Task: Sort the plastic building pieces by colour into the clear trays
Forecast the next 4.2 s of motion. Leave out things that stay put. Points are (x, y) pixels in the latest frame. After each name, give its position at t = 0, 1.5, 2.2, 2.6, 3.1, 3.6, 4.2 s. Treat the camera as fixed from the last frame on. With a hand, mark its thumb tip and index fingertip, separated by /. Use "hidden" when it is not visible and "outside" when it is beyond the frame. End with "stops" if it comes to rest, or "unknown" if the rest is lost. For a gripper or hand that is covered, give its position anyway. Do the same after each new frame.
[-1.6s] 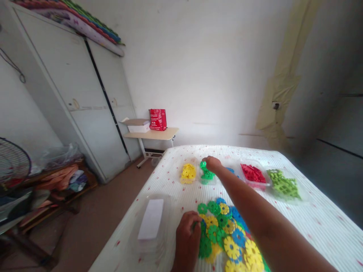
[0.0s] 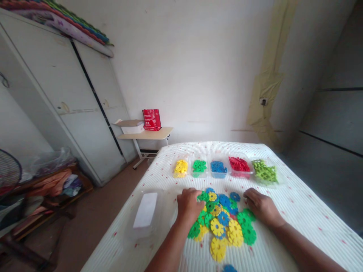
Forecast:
left hand: (202, 202)/(202, 194) (192, 175)/(196, 172) (214, 200)/(215, 190) (205, 199)/(210, 195) (207, 196)/(207, 191) (208, 199)/(207, 195) (204, 193)/(203, 193)

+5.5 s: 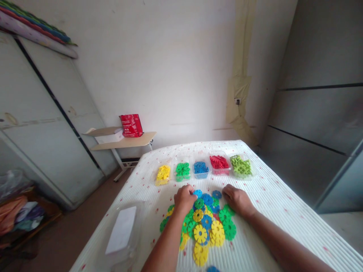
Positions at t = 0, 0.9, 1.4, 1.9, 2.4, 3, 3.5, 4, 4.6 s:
green snowflake disc: (225, 216) (225, 216) (225, 216) (225, 213) (225, 208) (211, 194) hidden hidden hidden
left hand: (193, 196)/(194, 194) (183, 190)/(186, 190) (170, 204)/(174, 203) (170, 204)/(173, 203) (170, 204)/(173, 203) (169, 204)/(173, 203) (169, 205)/(172, 203) (170, 205)/(173, 203) (188, 205)/(193, 196)
right hand: (224, 192)/(224, 197) (225, 192)/(225, 197) (227, 201)/(227, 203) (227, 218)/(227, 210) (228, 210)/(228, 206) (210, 190)/(212, 186) (185, 164)/(186, 163) (232, 184)/(232, 184) (222, 191)/(221, 194)

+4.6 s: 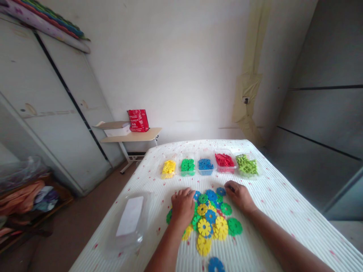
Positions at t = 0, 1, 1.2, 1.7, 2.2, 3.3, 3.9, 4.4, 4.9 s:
blue snowflake disc: (210, 195) (210, 195) (212, 193) (204, 163) hidden hidden hidden hidden hidden
left hand: (192, 199)/(197, 191) (209, 192)/(206, 190) (213, 195)/(208, 192) (203, 167)/(203, 166) (187, 183)/(189, 182) (173, 200)/(176, 200) stops
right hand: (226, 188)/(225, 191) (226, 189)/(225, 191) (227, 189)/(225, 190) (228, 188)/(226, 189) (228, 188)/(226, 189) (225, 198)/(225, 195) (235, 215)/(227, 209) (229, 209)/(230, 202) (195, 164)/(196, 160)

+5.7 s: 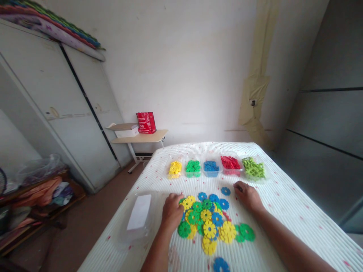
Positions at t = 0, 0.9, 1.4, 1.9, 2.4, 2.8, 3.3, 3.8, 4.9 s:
yellow snowflake disc: (190, 201) (188, 199) (173, 165) hidden hidden hidden hidden hidden hidden
blue snowflake disc: (226, 191) (226, 191) (226, 191) (226, 191) (226, 191) (230, 190) (223, 201) (218, 170) hidden
left hand: (178, 207)/(184, 197) (184, 201)/(186, 200) (172, 163)/(168, 161) (175, 197)/(178, 197) stops
right hand: (236, 189)/(234, 190) (236, 190)/(234, 191) (236, 190)/(234, 191) (236, 190)/(234, 191) (229, 188)/(229, 183) (228, 193)/(226, 191) (227, 206)/(221, 201) (219, 170)/(220, 169) (250, 238)/(240, 227)

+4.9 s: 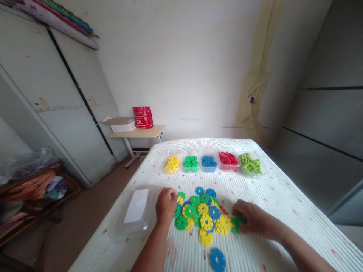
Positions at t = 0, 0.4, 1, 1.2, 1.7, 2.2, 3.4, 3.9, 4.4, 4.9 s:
green snowflake disc: (239, 221) (238, 223) (211, 184) (197, 158) hidden hidden hidden hidden hidden hidden
green snowflake disc: (195, 201) (195, 201) (195, 201) (195, 201) (195, 201) (195, 201) (195, 201) (195, 199) (190, 163) hidden
left hand: (173, 194)/(176, 194) (172, 194)/(176, 194) (173, 194)/(176, 194) (172, 194)/(175, 194) (176, 195)/(177, 194) (180, 194)/(182, 193) (196, 203)/(193, 196) (193, 201)/(192, 201) (189, 164)/(186, 161) (175, 196)/(179, 193)
right hand: (245, 230)/(236, 220) (243, 231)/(238, 223) (208, 181)/(216, 183) (198, 157)/(203, 161) (225, 184)/(229, 189) (224, 185)/(227, 190) (224, 184)/(226, 189) (224, 185)/(226, 189) (224, 184)/(226, 189) (221, 186)/(218, 186)

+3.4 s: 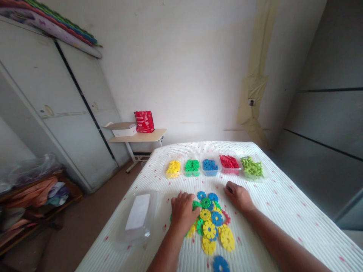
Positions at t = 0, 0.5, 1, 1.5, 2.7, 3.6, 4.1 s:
green snowflake disc: (196, 205) (197, 204) (191, 167) hidden hidden hidden hidden
red snowflake disc: (226, 218) (226, 218) (226, 218) (226, 218) (226, 218) (227, 210) (226, 209)
left hand: (198, 208)/(195, 200) (195, 206)/(194, 206) (191, 168)/(187, 165) (177, 201)/(180, 198) (176, 202)/(180, 201) (198, 218)/(196, 200) (195, 196)/(195, 190)
right hand: (226, 188)/(228, 193) (226, 189)/(228, 193) (226, 188)/(228, 193) (223, 190)/(220, 190) (225, 171)/(224, 174) (226, 216)/(221, 202) (230, 205)/(228, 204)

